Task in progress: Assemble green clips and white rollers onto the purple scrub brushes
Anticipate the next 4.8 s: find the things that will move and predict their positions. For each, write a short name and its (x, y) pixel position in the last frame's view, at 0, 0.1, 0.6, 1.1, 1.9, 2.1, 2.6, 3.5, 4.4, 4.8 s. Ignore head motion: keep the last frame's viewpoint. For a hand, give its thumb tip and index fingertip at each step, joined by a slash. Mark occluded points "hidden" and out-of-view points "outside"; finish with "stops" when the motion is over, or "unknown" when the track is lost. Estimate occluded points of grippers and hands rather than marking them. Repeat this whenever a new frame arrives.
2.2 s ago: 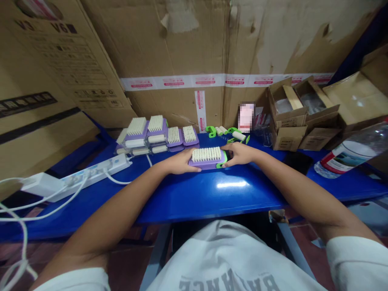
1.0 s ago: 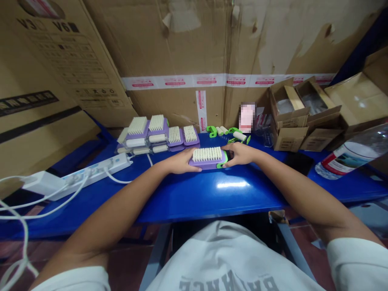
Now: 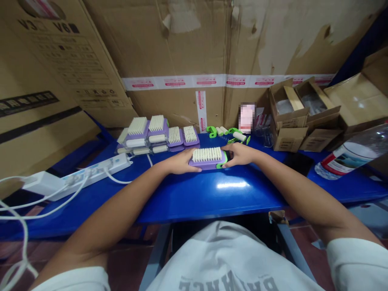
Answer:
right hand: (222, 169)/(218, 153) (222, 169)/(218, 154) (222, 169)/(218, 154) (222, 169)/(219, 155) (222, 169)/(218, 154) (222, 169)/(218, 154) (222, 169)/(218, 154) (225, 168)/(223, 159) stops

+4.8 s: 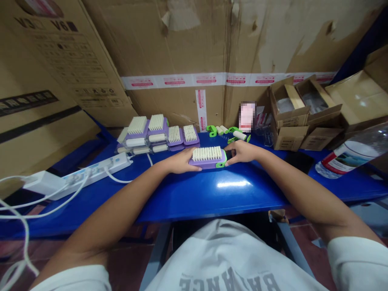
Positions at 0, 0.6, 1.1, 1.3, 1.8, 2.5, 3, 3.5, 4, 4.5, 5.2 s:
purple scrub brush: (207, 157) (207, 157) (207, 157) (207, 157) (207, 157) (207, 157) (206, 157) (206, 161) (204, 167) (205, 169) (209, 167)
left hand: (201, 171)/(202, 150) (201, 171)/(202, 150) (201, 171)/(202, 150) (201, 171)/(202, 151) (201, 170)/(201, 151) (201, 171)/(202, 151) (200, 173)/(200, 143) (200, 155)/(200, 145) (197, 158)/(205, 144) (199, 171)/(207, 157) (202, 176)/(198, 159)
right hand: (225, 167)/(223, 158) (225, 167)/(222, 159) (224, 167)/(223, 158) (224, 167)/(222, 158) (225, 167)/(222, 158) (224, 167)/(221, 158) (228, 163)/(222, 157) (238, 138)/(235, 132) (241, 143)/(236, 140) (239, 146)/(234, 145) (239, 146)/(232, 146)

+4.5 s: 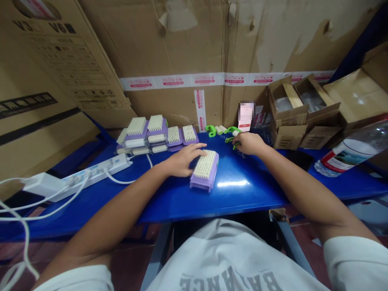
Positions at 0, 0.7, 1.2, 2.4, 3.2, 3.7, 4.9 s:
purple scrub brush: (205, 169) (209, 167) (209, 167) (201, 158) (197, 156) stops
green clip with metal spring: (235, 146) (234, 148) (228, 145) (227, 142) (241, 161) (241, 160) (241, 152)
left hand: (198, 171)/(207, 157) (202, 176)/(198, 159) (201, 175)/(204, 153) (200, 169)/(199, 143) (196, 167)/(196, 143) stops
right hand: (239, 146)/(234, 145) (238, 146)/(231, 146) (234, 145)/(223, 142) (224, 146)/(231, 139) (247, 171)/(233, 162) (248, 173)/(233, 161) (244, 163)/(235, 152)

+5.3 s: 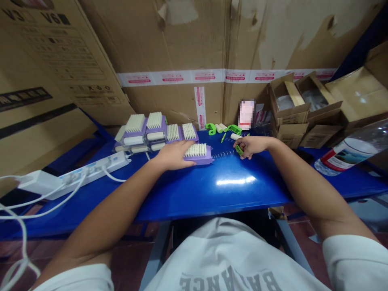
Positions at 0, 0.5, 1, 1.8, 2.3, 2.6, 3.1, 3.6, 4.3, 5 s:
purple scrub brush: (195, 154) (196, 153) (196, 154) (199, 154) (200, 154) stops
green clip with metal spring: (239, 150) (238, 150) (237, 150) (237, 151) (236, 152) (235, 152) (235, 153) (233, 153) stops
right hand: (241, 161)/(233, 150) (238, 162)/(231, 150) (237, 161)/(229, 147) (237, 153)/(241, 155) (237, 154)/(240, 156) (235, 155)/(239, 156) (233, 156)/(239, 156) stops

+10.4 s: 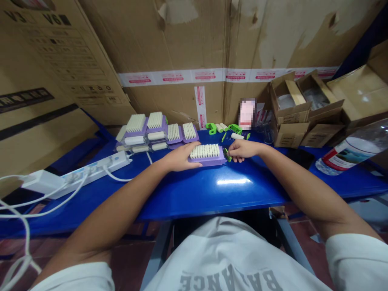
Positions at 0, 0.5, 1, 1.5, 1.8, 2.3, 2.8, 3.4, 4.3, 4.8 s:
right hand: (228, 158)/(234, 160) (228, 157)/(234, 160) (228, 157)/(233, 160) (227, 157)/(231, 160) (227, 157)/(228, 155) (225, 156)/(226, 151) (225, 156)/(225, 150) stops

